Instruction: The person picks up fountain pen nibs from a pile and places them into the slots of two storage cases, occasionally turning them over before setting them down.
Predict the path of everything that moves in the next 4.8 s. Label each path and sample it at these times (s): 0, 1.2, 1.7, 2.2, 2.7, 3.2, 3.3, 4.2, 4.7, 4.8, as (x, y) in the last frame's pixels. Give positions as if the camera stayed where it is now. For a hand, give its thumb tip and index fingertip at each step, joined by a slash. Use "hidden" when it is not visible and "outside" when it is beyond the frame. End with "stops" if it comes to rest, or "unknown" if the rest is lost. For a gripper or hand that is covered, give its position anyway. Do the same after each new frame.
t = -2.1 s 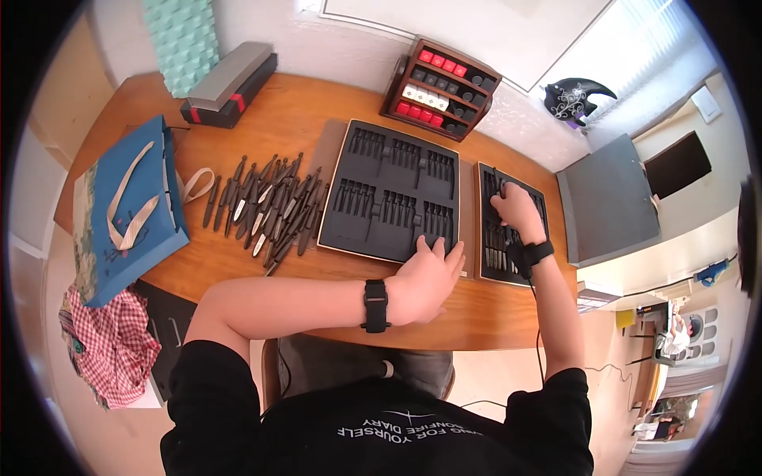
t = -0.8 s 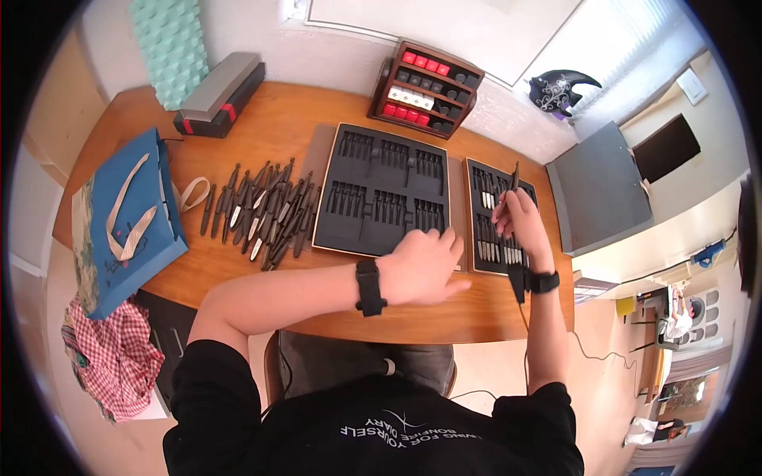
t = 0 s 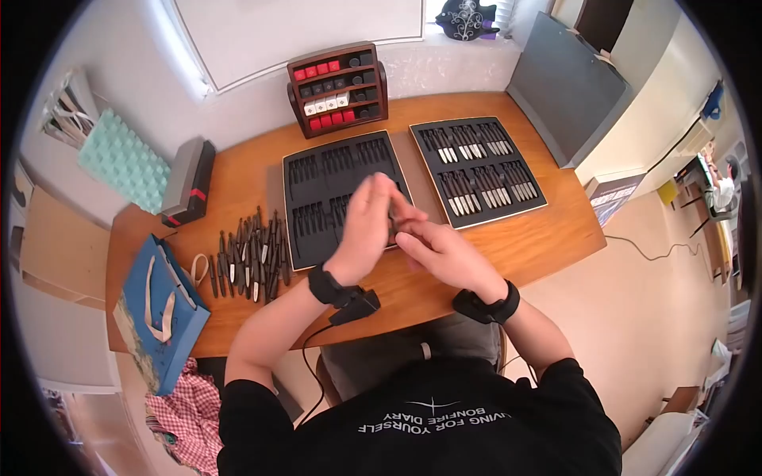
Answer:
second small bunch of dark pens: (444, 146) (444, 146) (446, 142) (458, 128) (381, 248) (242, 232) (243, 234) hidden hidden hidden
left hand: (378, 175)/(395, 195) (404, 268)/(389, 228) (401, 268)/(388, 227) (402, 267)/(389, 227) (396, 243)/(408, 244) (257, 229)/(240, 234) (258, 236)/(236, 235) (359, 239)/(341, 211) stops
right hand: (404, 239)/(408, 249) (463, 160)/(470, 155) (445, 159)/(457, 135) (464, 133)/(470, 132) (396, 281)/(396, 253) (420, 307)/(415, 296) (424, 306)/(419, 298) (477, 148)/(487, 142) (470, 157)/(484, 147) (478, 147)/(484, 136)

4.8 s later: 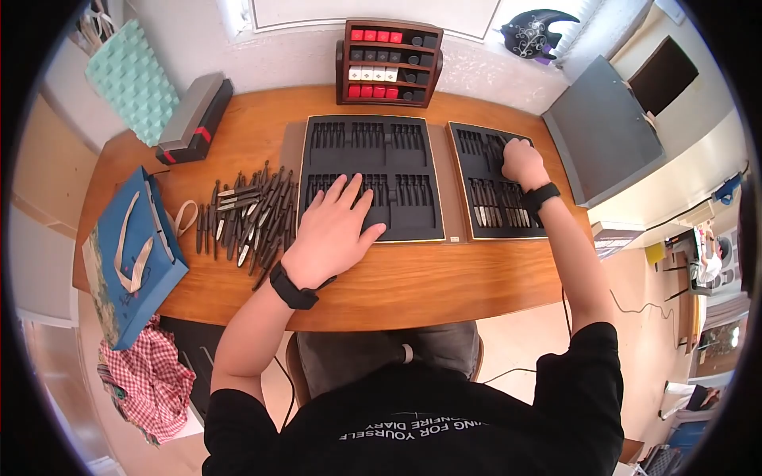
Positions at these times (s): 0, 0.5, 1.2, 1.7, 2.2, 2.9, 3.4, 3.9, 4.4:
third bunch of dark, silver-ended pens: (500, 152) (518, 143) (367, 210) (399, 257) (388, 269) (223, 203) hidden hidden hidden
left hand: (377, 227)/(364, 191) (376, 226)/(364, 191) (383, 182)/(403, 192) (435, 246)/(415, 265) (432, 245)/(427, 257) (244, 191)/(225, 187) (417, 260)/(418, 220) (420, 273)/(428, 229) (421, 273)/(431, 227)
right hand: (507, 163)/(515, 154) (524, 152)/(526, 151) (390, 253)/(392, 203) (451, 204)/(437, 171) (414, 258)/(393, 221) (491, 255)/(482, 245) (517, 218)/(519, 210) (483, 213)/(507, 189) (493, 203)/(503, 185)

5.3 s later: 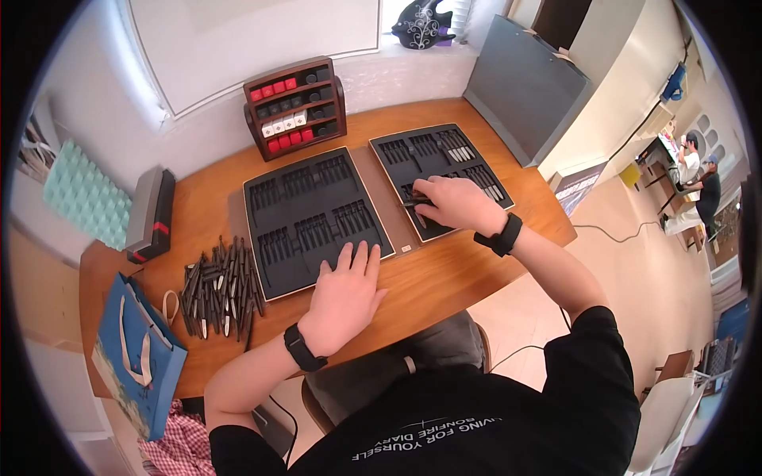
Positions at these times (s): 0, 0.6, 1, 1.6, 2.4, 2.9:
fourth bunch of dark, silver-ended pens: (418, 202) (414, 197) (413, 200) (439, 205) (345, 238) (325, 244)
left hand: (379, 291)/(374, 248) (379, 291)/(372, 247) (380, 292)/(372, 250) (383, 283)/(374, 247) (333, 210)/(356, 211) (290, 219)/(308, 224)
right hand: (425, 203)/(426, 194) (416, 209)/(431, 203) (418, 210)/(428, 201) (431, 195)/(425, 198) (351, 248)/(348, 222) (351, 223)/(355, 199)

